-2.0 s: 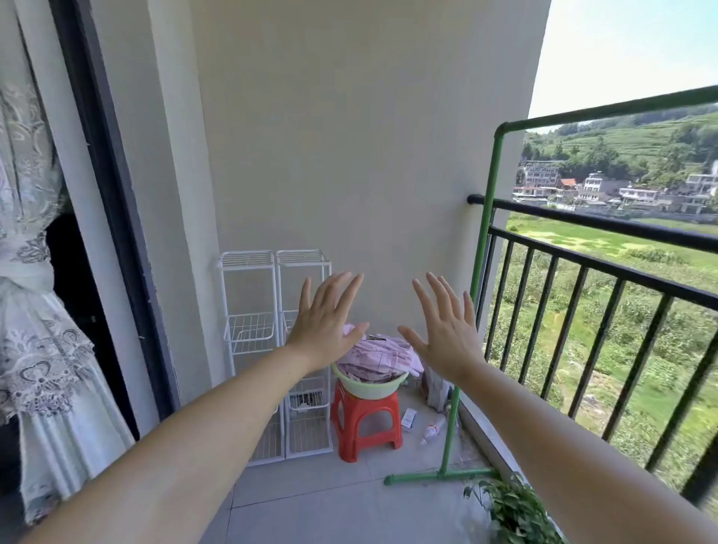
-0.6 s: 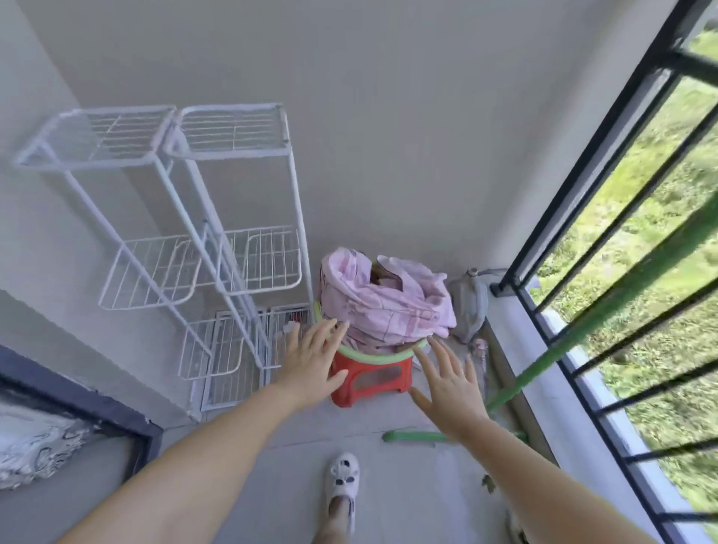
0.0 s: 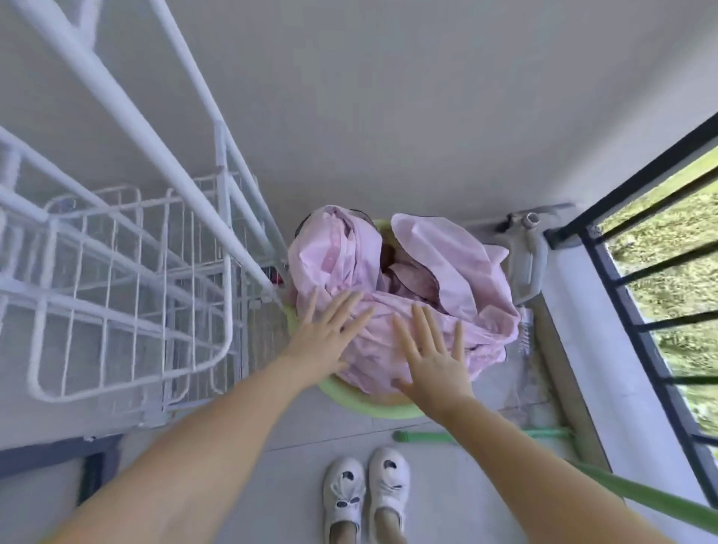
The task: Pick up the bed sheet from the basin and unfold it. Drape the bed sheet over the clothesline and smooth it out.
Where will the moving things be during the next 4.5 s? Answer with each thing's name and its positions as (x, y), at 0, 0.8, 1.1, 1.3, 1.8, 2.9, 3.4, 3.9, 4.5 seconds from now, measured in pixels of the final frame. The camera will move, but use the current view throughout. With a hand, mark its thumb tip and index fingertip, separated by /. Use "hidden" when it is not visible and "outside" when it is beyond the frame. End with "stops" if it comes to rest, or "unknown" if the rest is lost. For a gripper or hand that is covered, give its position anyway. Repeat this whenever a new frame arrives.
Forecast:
pink floral bed sheet: (402, 297) (477, 240) hidden hidden hidden hidden hidden hidden hidden
left hand: (343, 378)/(361, 305) outside unknown
right hand: (396, 397)/(401, 322) outside unknown

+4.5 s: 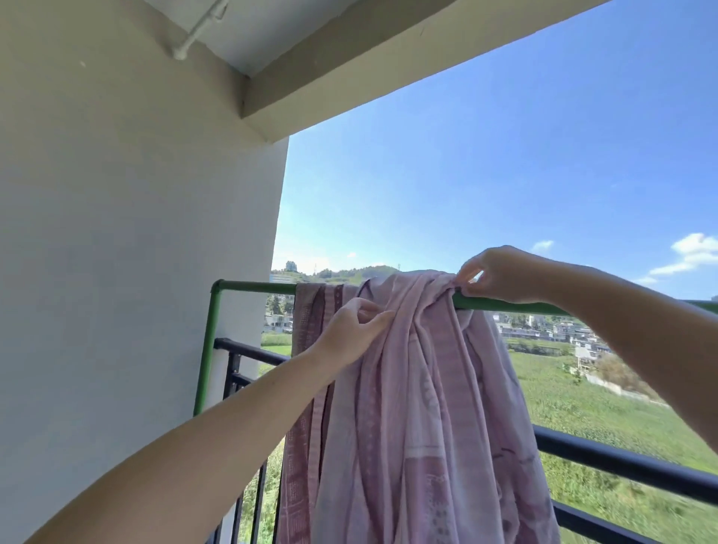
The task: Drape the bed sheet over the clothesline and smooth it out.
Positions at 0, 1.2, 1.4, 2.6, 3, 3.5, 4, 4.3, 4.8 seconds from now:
pink floral bed sheet: (413, 409) (389, 372) (392, 380) (449, 385) (651, 431) outside hidden hidden hidden
left hand: (392, 310)/(384, 305) (335, 256)/(337, 265) (330, 220)/(339, 232) (511, 198)/(507, 205) outside outside unknown
right hand: (461, 288)/(452, 288) (361, 254)/(352, 263) (412, 240)/(397, 246) (561, 210)/(567, 208) outside outside unknown

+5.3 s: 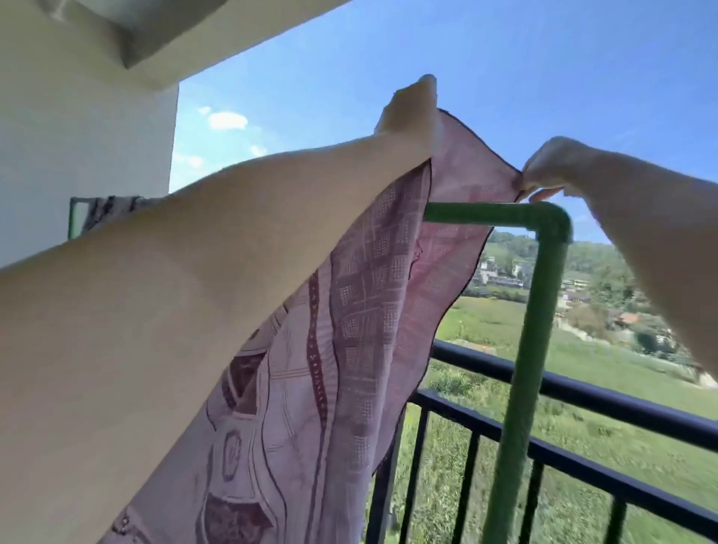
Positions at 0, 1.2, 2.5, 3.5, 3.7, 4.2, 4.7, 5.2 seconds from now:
pink floral bed sheet: (309, 359) (320, 349) (320, 349) (87, 245) (90, 240) (64, 238) (66, 224) (70, 224)
left hand: (416, 114)/(431, 116) (501, 171)/(499, 185) (36, 218)/(44, 220) (66, 213)/(74, 210) (89, 208)/(92, 196) (98, 191)/(104, 194) (111, 172)/(108, 175) (99, 203)/(97, 206)
right hand: (516, 193)/(518, 197) (634, 177)/(598, 143) (80, 208)/(93, 200) (72, 197)/(83, 196) (78, 198)/(86, 195) (84, 212)/(91, 205) (72, 169)/(77, 167) (75, 192)/(78, 192)

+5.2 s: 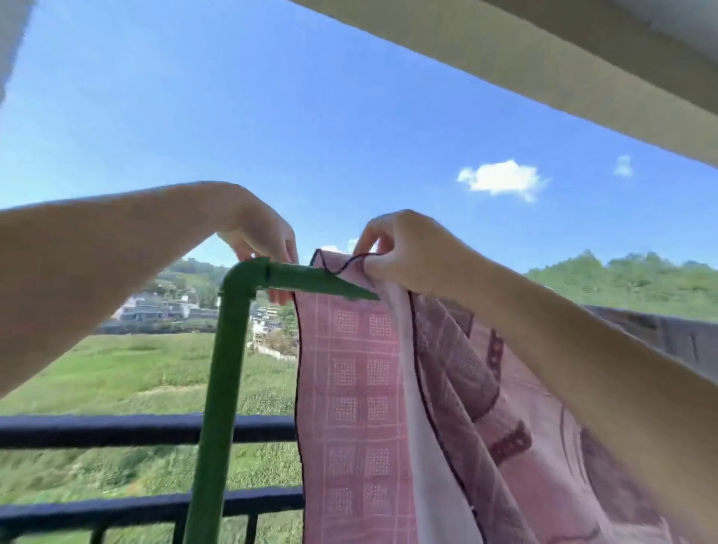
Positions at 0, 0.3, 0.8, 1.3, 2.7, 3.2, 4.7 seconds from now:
pink floral bed sheet: (482, 421) (463, 462) (389, 391) (440, 460) (433, 491) outside outside
left hand: (287, 287)/(288, 299) (286, 295)/(285, 298) (220, 271)/(229, 281) (309, 285)/(317, 272) (194, 194)/(196, 215) (150, 235)/(138, 229) outside
right hand: (362, 257)/(353, 256) (364, 365)/(374, 372) (315, 162)/(323, 175) (357, 327)/(345, 321) (390, 250)/(389, 264) (482, 303)/(476, 272) outside

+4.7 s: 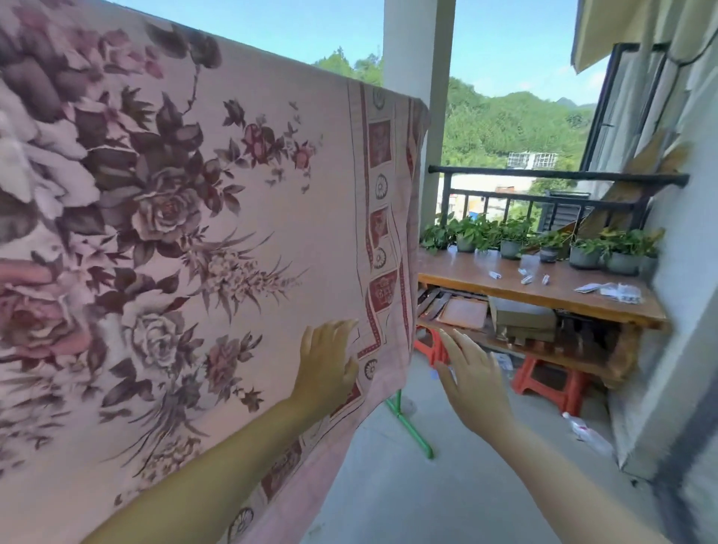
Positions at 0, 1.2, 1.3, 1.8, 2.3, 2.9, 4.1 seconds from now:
pink floral bed sheet: (191, 269) (191, 269) (191, 269) (191, 269) (449, 164) (429, 157) (453, 165)
left hand: (350, 353)/(352, 323) (433, 182)/(434, 169) (430, 181)/(432, 169) (435, 142)/(425, 132) (439, 113)/(440, 117) (437, 67)/(434, 68) (448, 104)/(445, 110)
right hand: (438, 361)/(439, 344) (430, 182)/(426, 176) (426, 175)/(421, 168) (424, 123)/(422, 115) (426, 112)/(421, 100) (406, 90)/(401, 91) (422, 115)/(420, 117)

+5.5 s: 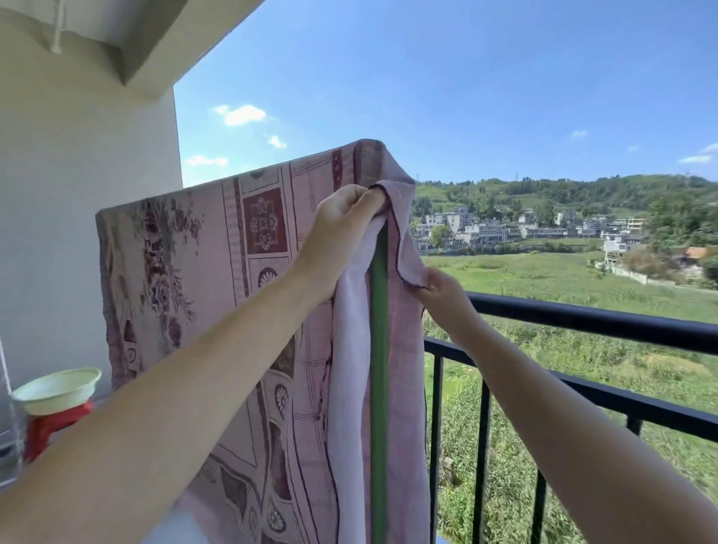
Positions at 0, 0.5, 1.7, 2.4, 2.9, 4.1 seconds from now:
pink floral bed sheet: (269, 359) (269, 317) (310, 301) (310, 301) (145, 245) (110, 242)
left hand: (389, 188)/(390, 206) (456, 286)/(444, 248) (92, 288)/(103, 280) (141, 205)/(146, 195) (139, 195)/(152, 201) (88, 210)/(89, 212)
right hand: (405, 286)/(405, 273) (477, 230)/(465, 243) (135, 251)/(139, 239) (146, 205)/(148, 190) (153, 197)/(169, 198) (100, 205)/(105, 202)

